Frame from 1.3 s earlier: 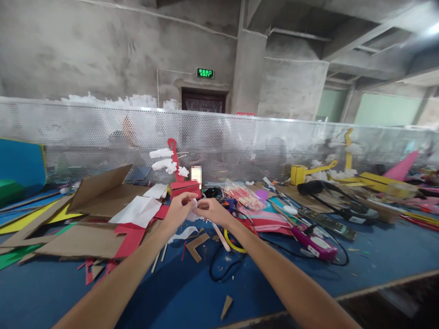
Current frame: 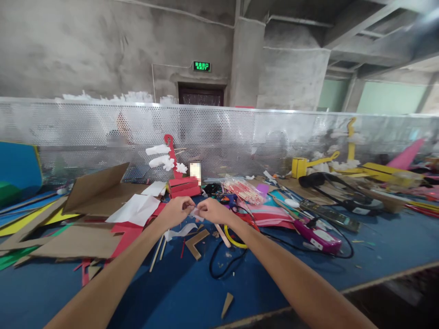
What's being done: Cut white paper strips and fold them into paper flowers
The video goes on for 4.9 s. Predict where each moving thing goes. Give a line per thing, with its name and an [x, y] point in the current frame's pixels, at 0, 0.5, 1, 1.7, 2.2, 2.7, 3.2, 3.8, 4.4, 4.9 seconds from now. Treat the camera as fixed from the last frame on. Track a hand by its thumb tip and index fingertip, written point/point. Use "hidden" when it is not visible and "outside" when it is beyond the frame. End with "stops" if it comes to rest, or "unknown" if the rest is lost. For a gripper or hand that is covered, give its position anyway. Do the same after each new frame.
folded white paper piece: [195, 213] [195, 210] [199, 209] [196, 206] stops
right hand: [197, 213]/[197, 218] [197, 210]/[196, 210] [196, 218]/[195, 207] [196, 205]/[195, 206] [197, 204]/[197, 205] [198, 204]/[197, 207] [196, 205]/[197, 204] [198, 203]/[198, 206] [197, 200]/[203, 212] [197, 204]/[196, 204]

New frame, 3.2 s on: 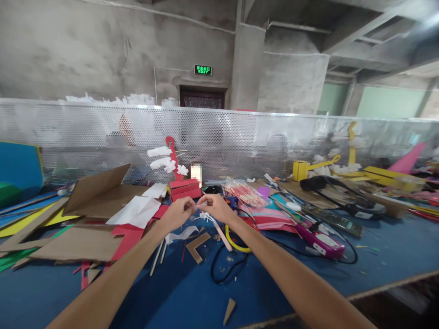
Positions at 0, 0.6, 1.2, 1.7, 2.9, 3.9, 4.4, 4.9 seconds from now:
right hand: [197, 208]/[198, 207] [199, 205]/[199, 208] [198, 202]/[204, 214] [198, 207]/[197, 206] [200, 206]/[199, 207] [199, 203]/[202, 210] [197, 206]/[199, 207] [198, 203]/[202, 211]

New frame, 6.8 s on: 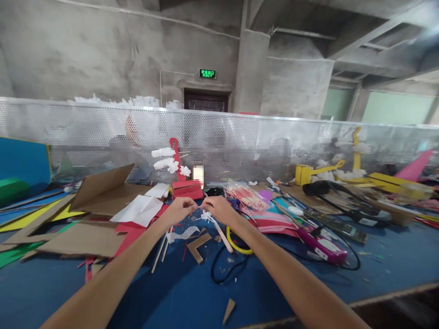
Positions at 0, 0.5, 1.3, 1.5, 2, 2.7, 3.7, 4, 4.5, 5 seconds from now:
white paper strip: [183, 234] [183, 234] [183, 234] [183, 234] [185, 234] [200, 203] [193, 219] [191, 218] [192, 217] [195, 217]
left hand: [197, 207]/[197, 210] [196, 205]/[196, 208] [195, 211]/[195, 212] [193, 228]/[194, 221] [190, 235]/[189, 232] [203, 211]/[200, 205] [198, 213]/[195, 215] [195, 213]/[195, 214] [198, 216]/[195, 218] [198, 218]/[195, 220]
right hand: [201, 206]/[202, 211] [204, 202]/[204, 207] [205, 211]/[205, 212] [213, 210]/[212, 210] [215, 213]/[214, 212] [204, 200]/[203, 194] [198, 230]/[190, 201] [196, 231]/[185, 204] [202, 214]/[196, 214] [201, 226]/[195, 207]

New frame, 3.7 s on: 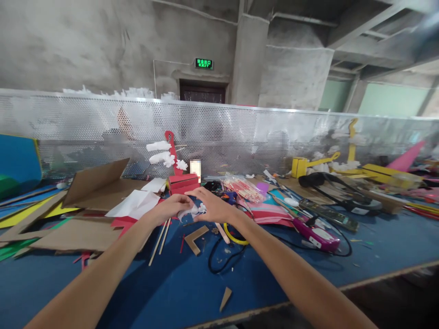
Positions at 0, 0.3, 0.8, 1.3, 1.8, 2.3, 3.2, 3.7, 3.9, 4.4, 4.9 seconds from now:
white paper strip: [190, 212] [188, 211] [189, 210] [192, 210] [190, 212] [192, 211] [201, 201] [203, 197] [204, 196] [194, 202] [191, 203]
left hand: [195, 206]/[192, 208] [193, 206]/[192, 208] [195, 209]/[192, 212] [196, 211]/[192, 213] [197, 212]/[192, 215] [195, 212]/[192, 214] [197, 210]/[195, 212] [197, 209]/[197, 204] [197, 208]/[201, 203] [195, 199]/[196, 199] [196, 198]/[196, 194]
right hand: [196, 223]/[186, 194] [193, 224]/[181, 197] [199, 207]/[193, 208] [198, 219]/[192, 200] [197, 209]/[195, 211] [197, 209]/[194, 210] [202, 202]/[199, 203] [201, 200]/[200, 201] [200, 201]/[198, 198] [198, 200]/[196, 196] [198, 205]/[196, 207]

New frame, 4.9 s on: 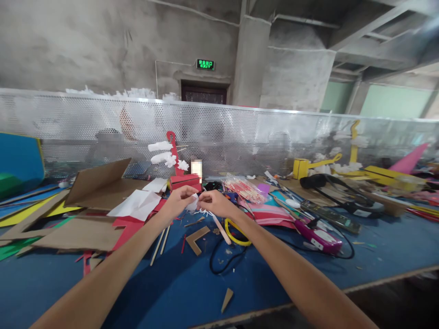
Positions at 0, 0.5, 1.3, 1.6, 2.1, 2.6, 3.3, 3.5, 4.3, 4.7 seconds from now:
left hand: [198, 198]/[197, 194] [197, 198]/[198, 196] [192, 201]/[196, 197] [192, 204]/[198, 203] [191, 207]/[194, 208] [190, 206]/[193, 208] [193, 204]/[192, 208] stops
right hand: [199, 206]/[197, 208] [197, 207]/[199, 208] [198, 203]/[198, 205] [198, 207]/[197, 208] [197, 208]/[197, 209] [197, 206]/[196, 206] [198, 205]/[197, 203] [194, 216]/[193, 203] [196, 203]/[194, 203] [196, 203]/[195, 204]

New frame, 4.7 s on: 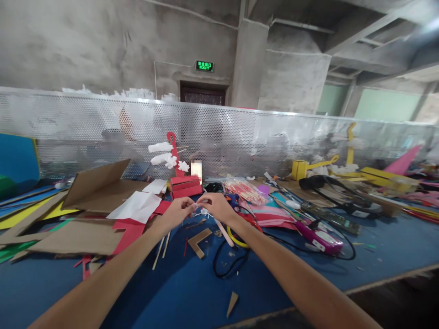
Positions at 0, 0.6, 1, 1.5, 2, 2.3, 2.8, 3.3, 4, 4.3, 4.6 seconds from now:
right hand: [198, 205]/[197, 206] [198, 204]/[197, 205] [200, 201]/[199, 204] [199, 198]/[204, 211] [200, 203]/[200, 202] [201, 201]/[202, 206] [198, 205]/[199, 206] [199, 205]/[198, 205] [200, 201]/[200, 207] [202, 200]/[202, 202] [201, 196]/[207, 208]

